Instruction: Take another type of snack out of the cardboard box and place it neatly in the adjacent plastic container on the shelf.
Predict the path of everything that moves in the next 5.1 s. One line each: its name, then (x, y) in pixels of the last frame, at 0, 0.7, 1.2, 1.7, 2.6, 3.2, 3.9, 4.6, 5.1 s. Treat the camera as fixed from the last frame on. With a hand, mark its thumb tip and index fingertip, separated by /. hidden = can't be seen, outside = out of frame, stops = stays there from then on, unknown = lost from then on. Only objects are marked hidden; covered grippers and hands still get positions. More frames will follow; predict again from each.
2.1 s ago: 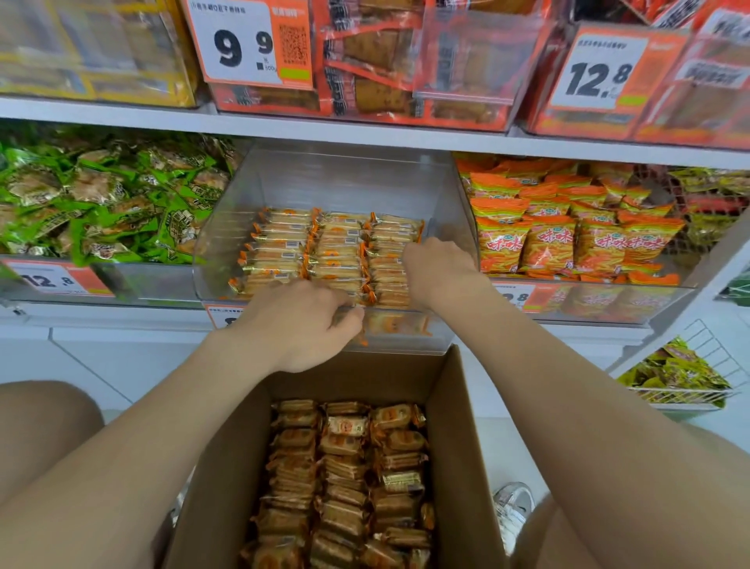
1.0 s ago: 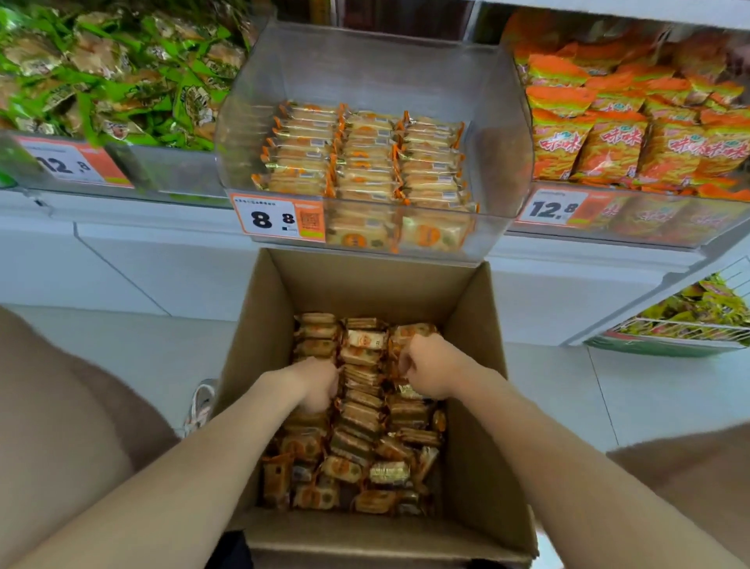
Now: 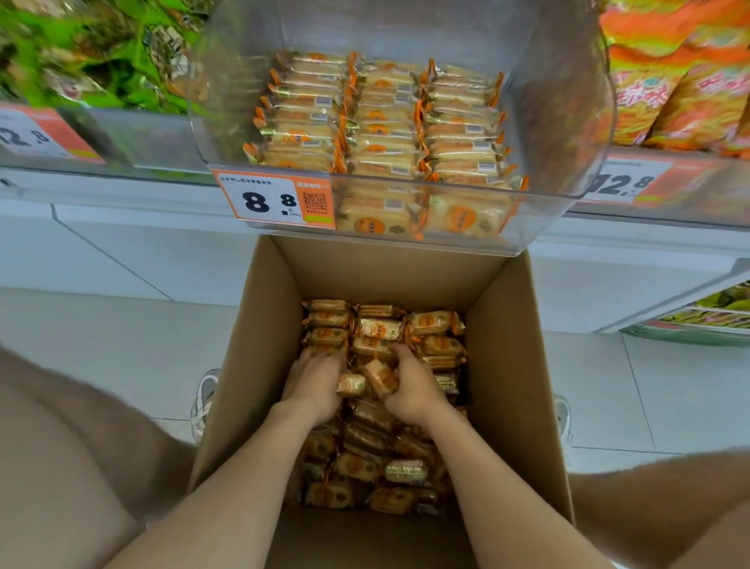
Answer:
small bunch of gold-orange snack packets: (368, 380) (407, 334) (616, 72) (546, 135) (532, 110) (592, 115) (612, 86) (554, 122) (518, 96)
left hand: (338, 385)/(347, 372) (406, 345)/(403, 290) (451, 113)/(464, 106) (445, 216)/(445, 178) (456, 210)/(452, 196) (487, 184)/(491, 189) (521, 182)/(532, 182) (562, 140)/(590, 104) (519, 109)/(535, 94)
right hand: (384, 402)/(392, 342) (413, 376)/(404, 322) (615, 103)/(642, 42) (567, 148)/(575, 107) (544, 129)/(553, 92) (592, 124)/(609, 90) (612, 93)/(622, 60) (582, 95)/(561, 93) (630, 87)/(619, 60)

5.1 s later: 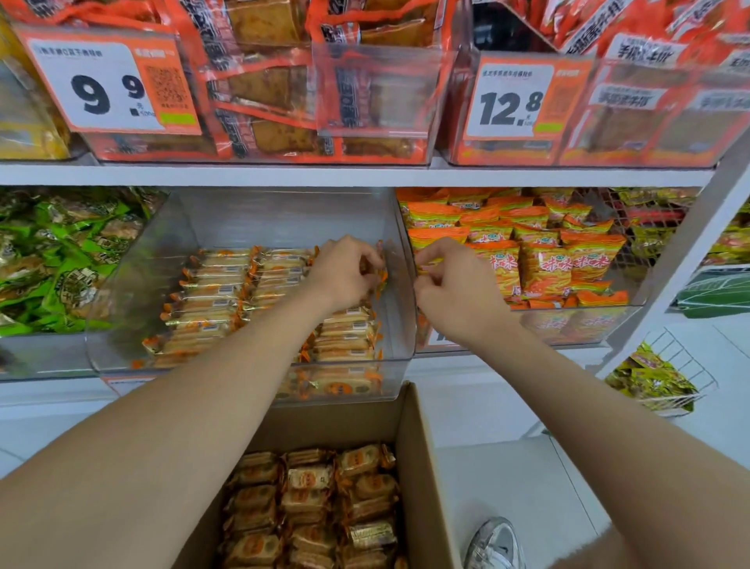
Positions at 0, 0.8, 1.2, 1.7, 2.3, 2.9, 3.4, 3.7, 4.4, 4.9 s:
gold-orange snack packet: hidden hidden hidden hidden (350, 522) (346, 477) (343, 442) (328, 383) (373, 297) (385, 301)
gold-orange snack packet: hidden hidden hidden hidden (302, 564) (310, 520) (309, 501) (292, 413) (331, 335) (339, 335)
left hand: (379, 281)/(386, 273) (310, 368)/(315, 368) (261, 549)/(273, 542) outside/(303, 564) outside/(290, 562) (302, 567)/(311, 486) (299, 488)/(308, 421) (280, 395)/(295, 350) (312, 320)/(298, 296) (310, 320)/(312, 295)
right hand: (430, 278)/(420, 261) (334, 411)/(330, 427) (356, 545)/(352, 554) (367, 546)/(360, 491) (346, 552)/(341, 508) (336, 537)/(326, 483) (305, 516)/(309, 449) (360, 434)/(347, 373) (401, 303)/(395, 307) (394, 327)/(358, 289)

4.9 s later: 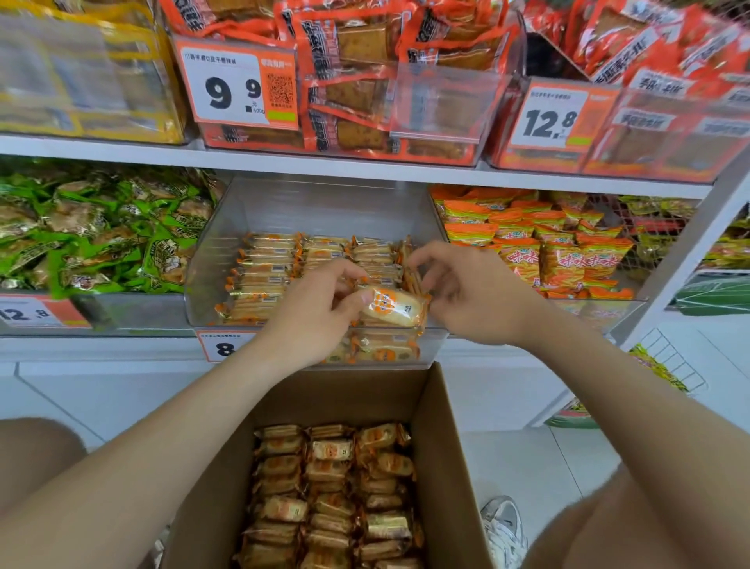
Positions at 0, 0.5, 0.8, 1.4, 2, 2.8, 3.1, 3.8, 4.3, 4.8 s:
gold-orange snack packet: (391, 306) (438, 295) (435, 312) (424, 313) (424, 339) stops
left hand: (370, 291)/(369, 272) (408, 274)/(414, 264) (396, 287)/(416, 279) (408, 311)/(411, 279) (401, 296)/(424, 304) (435, 303)/(422, 271) (407, 266)/(385, 245) (355, 364)/(355, 374) outside/(285, 554) (304, 547)/(320, 534)
right hand: (440, 301)/(409, 268) (469, 300)/(461, 283) (449, 299)/(453, 305) (445, 289)/(433, 283) (452, 310)/(442, 312) (447, 274)/(458, 259) (449, 248)/(461, 250) (391, 365)/(386, 371) (395, 525)/(394, 530) (381, 557)/(378, 532)

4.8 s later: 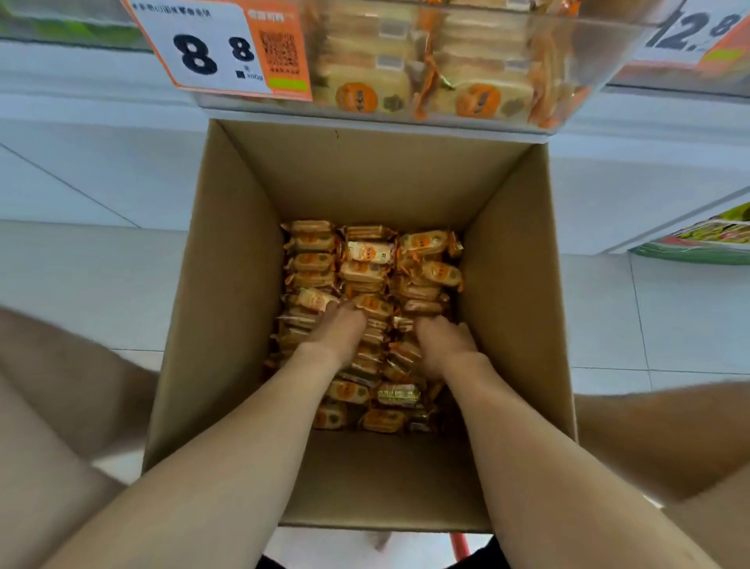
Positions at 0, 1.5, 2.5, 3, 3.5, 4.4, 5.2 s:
small bunch of gold-orange snack packets: hidden (437, 91) outside outside outside outside outside
left hand: (341, 336)/(357, 326) (358, 122)/(380, 16) outside outside outside (330, 312)/(317, 315) (306, 323)/(316, 290)
right hand: (419, 353)/(417, 333) outside outside outside outside (407, 271)/(416, 279) (398, 362)/(401, 343)

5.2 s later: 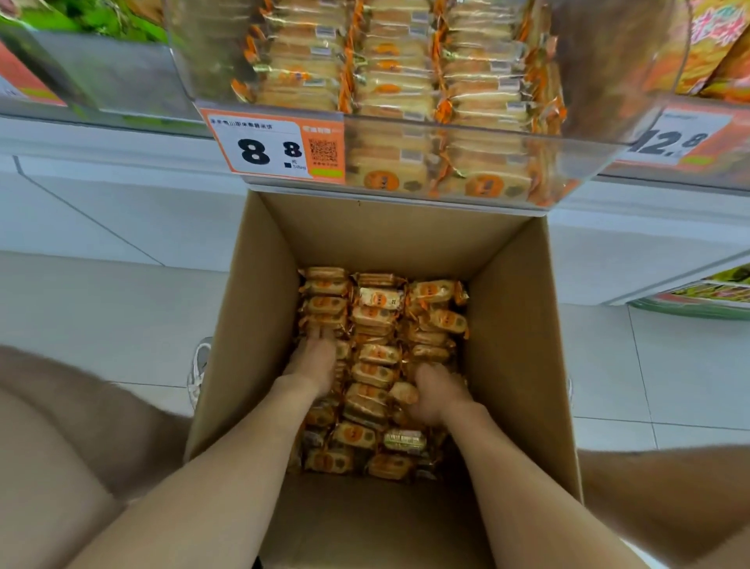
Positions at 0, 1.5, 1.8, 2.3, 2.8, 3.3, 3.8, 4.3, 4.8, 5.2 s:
small bunch of gold-orange snack packets: (404, 393) (363, 52) (325, 13) outside outside stops
small bunch of gold-orange snack packets: hidden hidden hidden hidden hidden hidden hidden (395, 340) (383, 302) (349, 156)
left hand: (318, 366)/(328, 333) (280, 27)/outside (204, 12)/outside (208, 7)/outside (325, 293)/(324, 285) (337, 364)/(345, 356) (362, 327)/(375, 289) (364, 334)/(373, 315) (372, 333)/(383, 277) (298, 159)/(317, 50)
right hand: (406, 408)/(409, 389) (359, 80)/(379, 0) (322, 5)/outside (304, 8)/outside (366, 283)/(346, 281) (420, 339)/(426, 328) (432, 356)/(429, 336) (427, 344)/(415, 339) (399, 308)/(397, 277) (356, 182)/(361, 99)

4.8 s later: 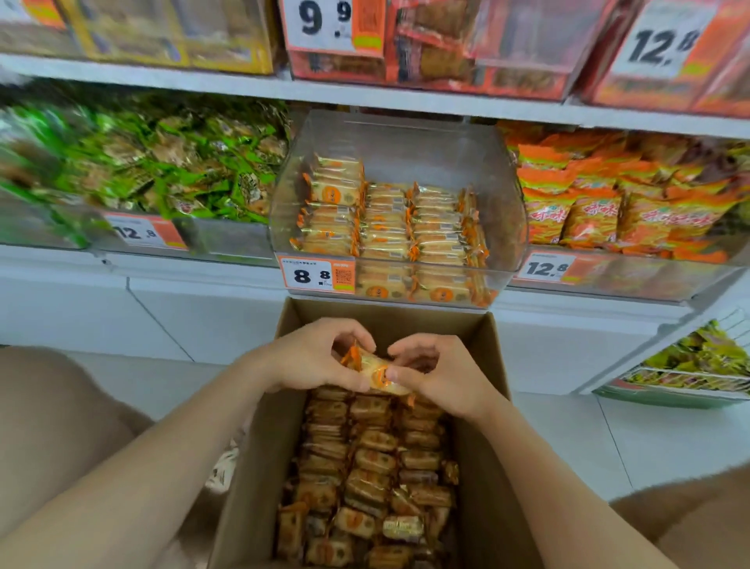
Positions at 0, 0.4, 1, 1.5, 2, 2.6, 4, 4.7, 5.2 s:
small bunch of gold-orange snack packets: (379, 373) (359, 279) (332, 213) (333, 212) (329, 208) stops
small bunch of gold-orange snack packets: hidden hidden hidden hidden hidden hidden (347, 255) (323, 227) (316, 231)
left hand: (371, 387)/(378, 351) (336, 282)/(347, 238) (280, 216)/(270, 201) (298, 219)/(298, 203) (348, 414)/(346, 421) (360, 426)/(368, 399) (336, 258)/(331, 218) (281, 235)/(273, 216) (334, 318)/(315, 322)
right hand: (389, 373)/(388, 353) (363, 292)/(366, 256) (337, 214)/(336, 188) (366, 223)/(350, 186) (418, 394)/(408, 397) (422, 424)/(427, 380) (353, 264)/(356, 231) (322, 236)/(338, 210) (369, 287)/(353, 296)

